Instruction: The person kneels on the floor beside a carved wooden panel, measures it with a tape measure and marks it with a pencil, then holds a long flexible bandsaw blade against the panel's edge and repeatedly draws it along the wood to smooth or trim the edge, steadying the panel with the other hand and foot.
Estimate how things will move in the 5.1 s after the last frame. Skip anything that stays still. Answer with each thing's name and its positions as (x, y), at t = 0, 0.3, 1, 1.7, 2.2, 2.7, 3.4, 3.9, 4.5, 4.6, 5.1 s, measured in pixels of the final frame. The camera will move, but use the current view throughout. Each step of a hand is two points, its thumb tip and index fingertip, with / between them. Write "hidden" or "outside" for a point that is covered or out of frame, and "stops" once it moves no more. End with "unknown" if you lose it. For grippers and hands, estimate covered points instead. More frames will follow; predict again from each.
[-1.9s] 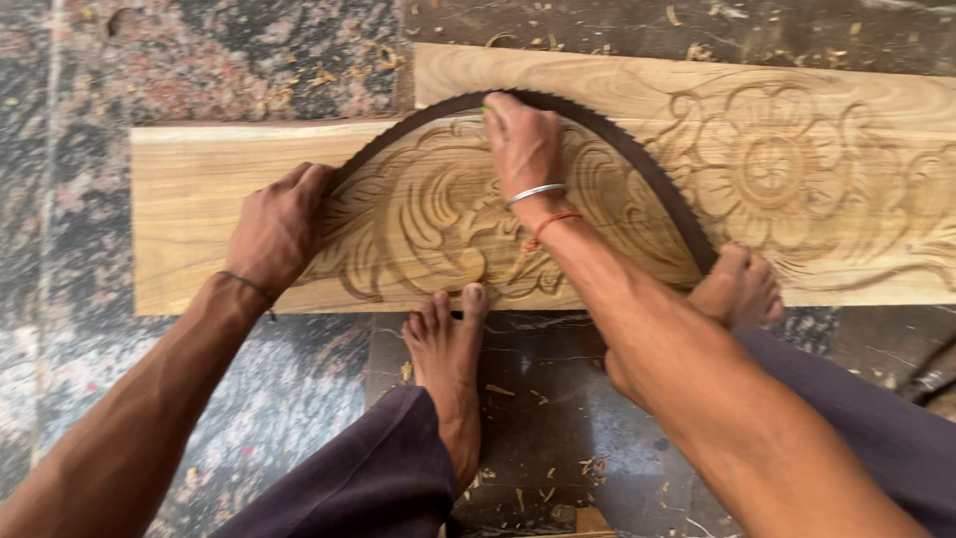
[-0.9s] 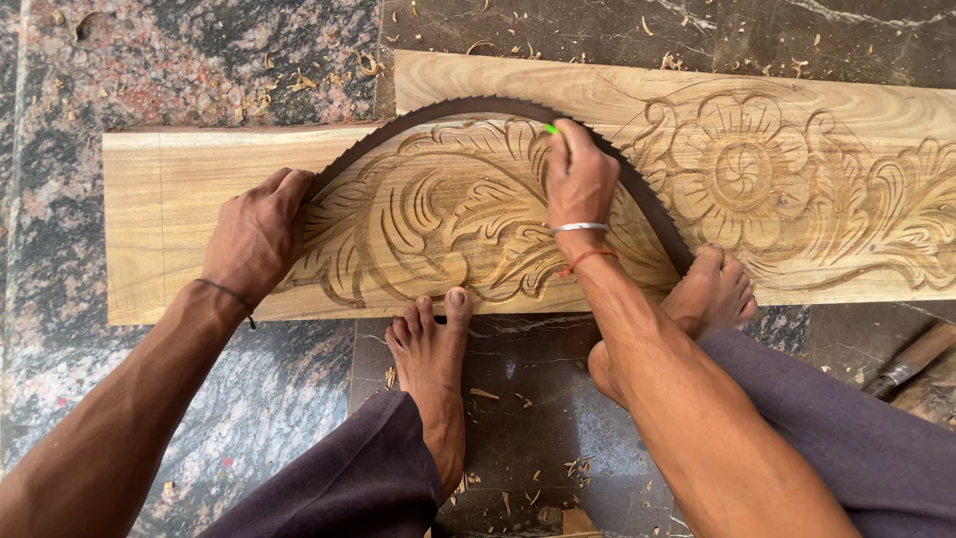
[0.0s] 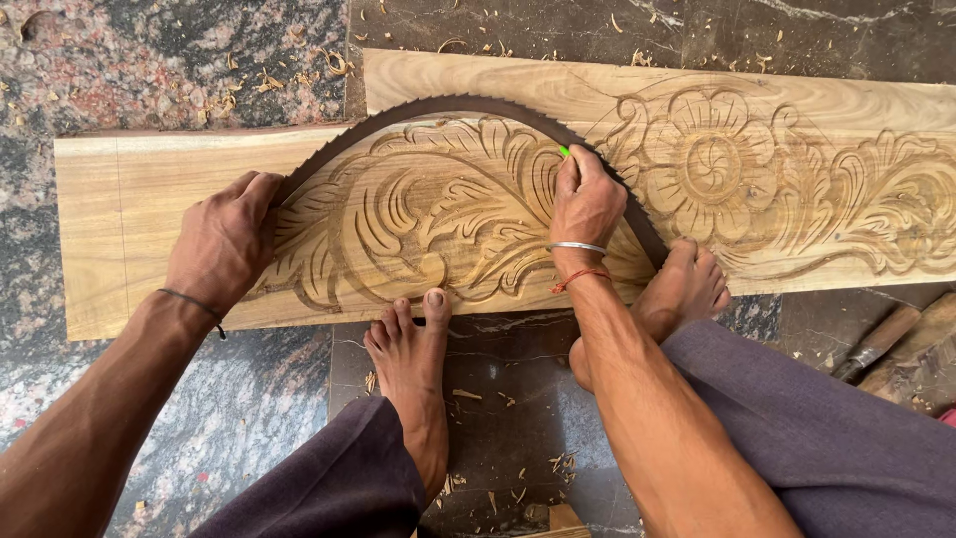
long flexible bandsaw blade: (490, 105) (494, 106) (480, 102) (474, 100) (504, 116) (477, 129) outside (616, 60) (550, 160) (534, 169) (531, 229)
left hand: (277, 205)/(282, 187) (274, 206)/(281, 187) (270, 206)/(284, 179) (276, 196)/(291, 176) (277, 198)/(298, 180) (222, 189)/(223, 185) outside (272, 33)/(211, 34) (291, 145)/(242, 139) (293, 158)/(245, 152) (288, 218)/(262, 189)
right hand: (567, 156)/(573, 143) (575, 160)/(578, 149) (638, 112)/(633, 100) (588, 156)/(604, 151) (614, 140)/(624, 129) (618, 102)/(627, 90) (657, 83)/(660, 66) (765, 125)/(778, 103) (699, 185)/(711, 169) (684, 198)/(701, 182) (667, 244)/(691, 235)

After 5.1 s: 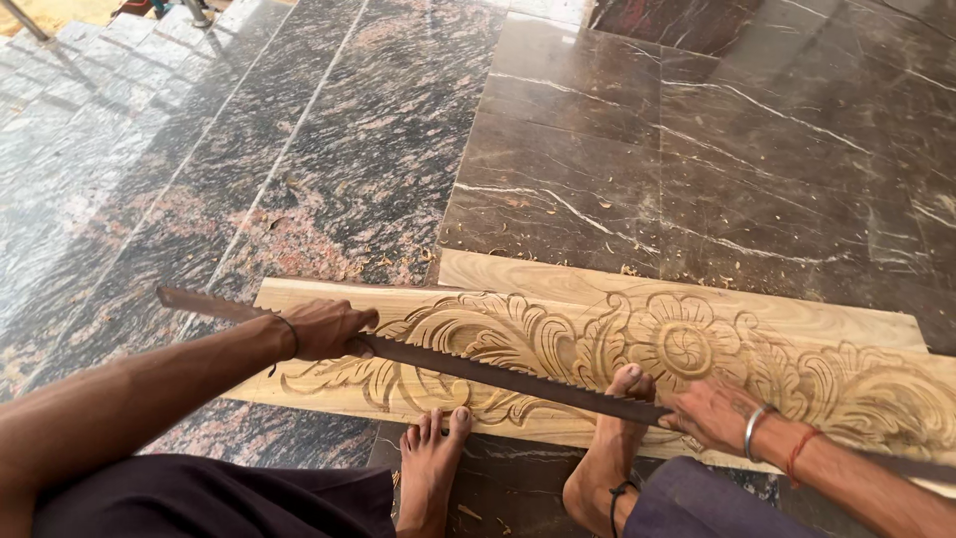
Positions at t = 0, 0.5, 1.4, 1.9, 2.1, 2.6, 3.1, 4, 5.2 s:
long flexible bandsaw blade: (545, 389) (535, 411) (532, 413) (526, 414) (527, 412) (549, 411) (539, 410) (547, 412) (546, 429)
left hand: (374, 354)/(363, 333) (369, 364)/(353, 345) (357, 361)/(344, 345) (346, 361)/(330, 349) (356, 354)/(338, 345) (383, 350)/(373, 336) (368, 364)/(353, 350) (381, 360)/(365, 348) (369, 384)/(350, 384)
right hand: (663, 421)/(686, 417) (659, 460)/(663, 452) (653, 463)/(676, 452) (641, 467)/(658, 458) (648, 468)/(667, 456) (684, 471)/(699, 466) (673, 458)/(700, 454) (679, 464)/(704, 460) (685, 472)/(706, 466)

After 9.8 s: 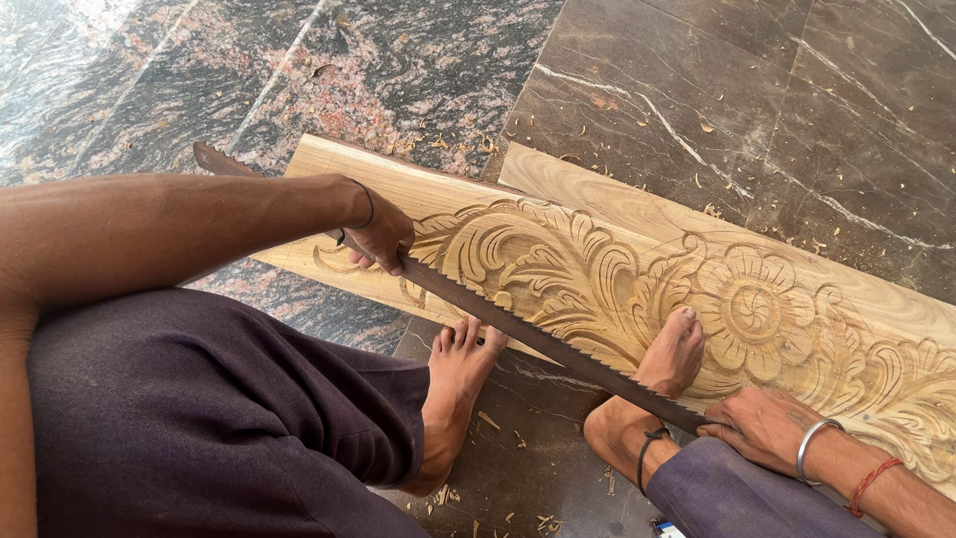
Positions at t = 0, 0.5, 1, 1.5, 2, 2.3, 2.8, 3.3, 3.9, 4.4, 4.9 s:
long flexible bandsaw blade: (575, 360) (576, 360) (575, 360) (571, 359) (550, 355) (548, 362) (544, 360) (544, 361) (557, 361) (564, 361) (572, 363)
left hand: (396, 274)/(383, 266) (397, 274)/(384, 267) (394, 274)/(383, 265) (395, 279)/(382, 270) (478, 335)/(494, 304) (460, 360)/(475, 333) (462, 360)/(478, 331) (451, 363)/(472, 330) (379, 275)/(368, 270) (389, 276)/(375, 265) (394, 272)/(379, 261)
right hand: (703, 431)/(722, 432) (703, 431)/(720, 431) (701, 431)/(717, 431) (702, 431)/(720, 430) (692, 434)/(715, 434) (690, 435)/(702, 433) (688, 437)/(698, 433) (689, 438)/(701, 436) (695, 436)/(713, 435) (704, 440)/(711, 433) (750, 467)/(769, 460)

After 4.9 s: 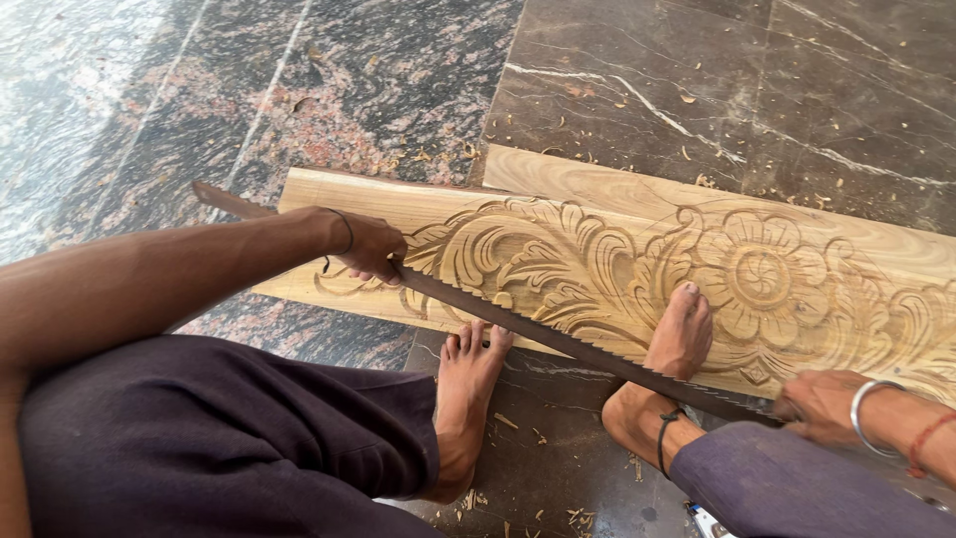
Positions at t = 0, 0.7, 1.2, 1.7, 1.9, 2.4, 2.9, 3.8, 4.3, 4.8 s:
long flexible bandsaw blade: (583, 351) (588, 346) (578, 331) (590, 260) (591, 219) (601, 166) (563, 194) (558, 182) stops
left hand: (397, 285)/(382, 277) (396, 265)/(389, 253) (394, 242)/(388, 223) (397, 170)/(382, 163) (375, 148)/(351, 140) (349, 176)/(313, 192) (335, 245)/(316, 261) (357, 252)/(341, 271) (362, 258)/(345, 272) (360, 260)/(347, 268)
right hand: (779, 433)/(799, 424) (813, 452)/(844, 450) (773, 417)/(808, 431) (777, 394)/(808, 413) (789, 346)/(814, 381) (810, 277)/(875, 310) (714, 300)/(757, 325) (686, 313)/(733, 345) (687, 310)/(730, 342) (686, 311)/(737, 336)

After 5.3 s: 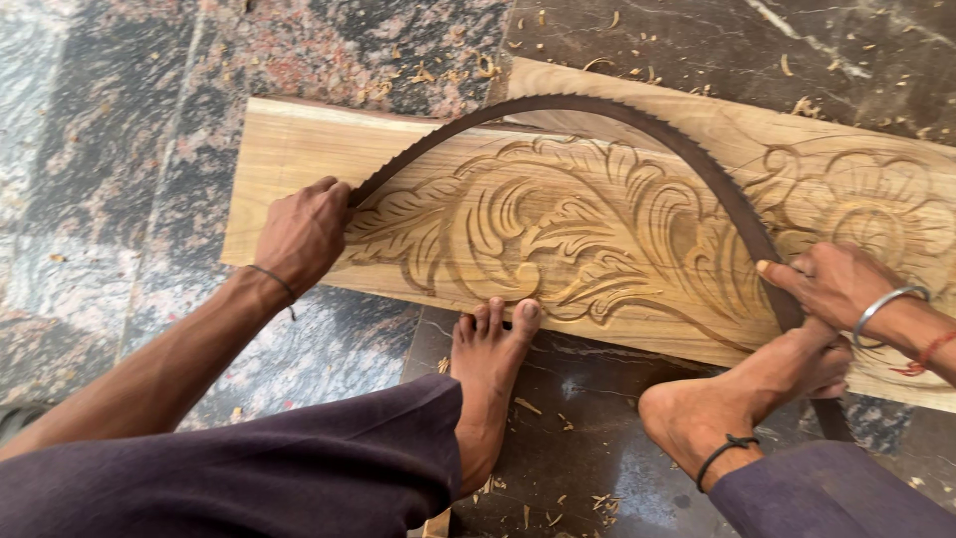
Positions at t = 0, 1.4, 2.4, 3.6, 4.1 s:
left hand: (348, 204)/(336, 210) (325, 207)/(341, 204) (339, 204)/(366, 174) (357, 184)/(373, 181) (359, 194)/(369, 188)
right hand: (743, 264)/(801, 301) (749, 258)/(796, 290) stops

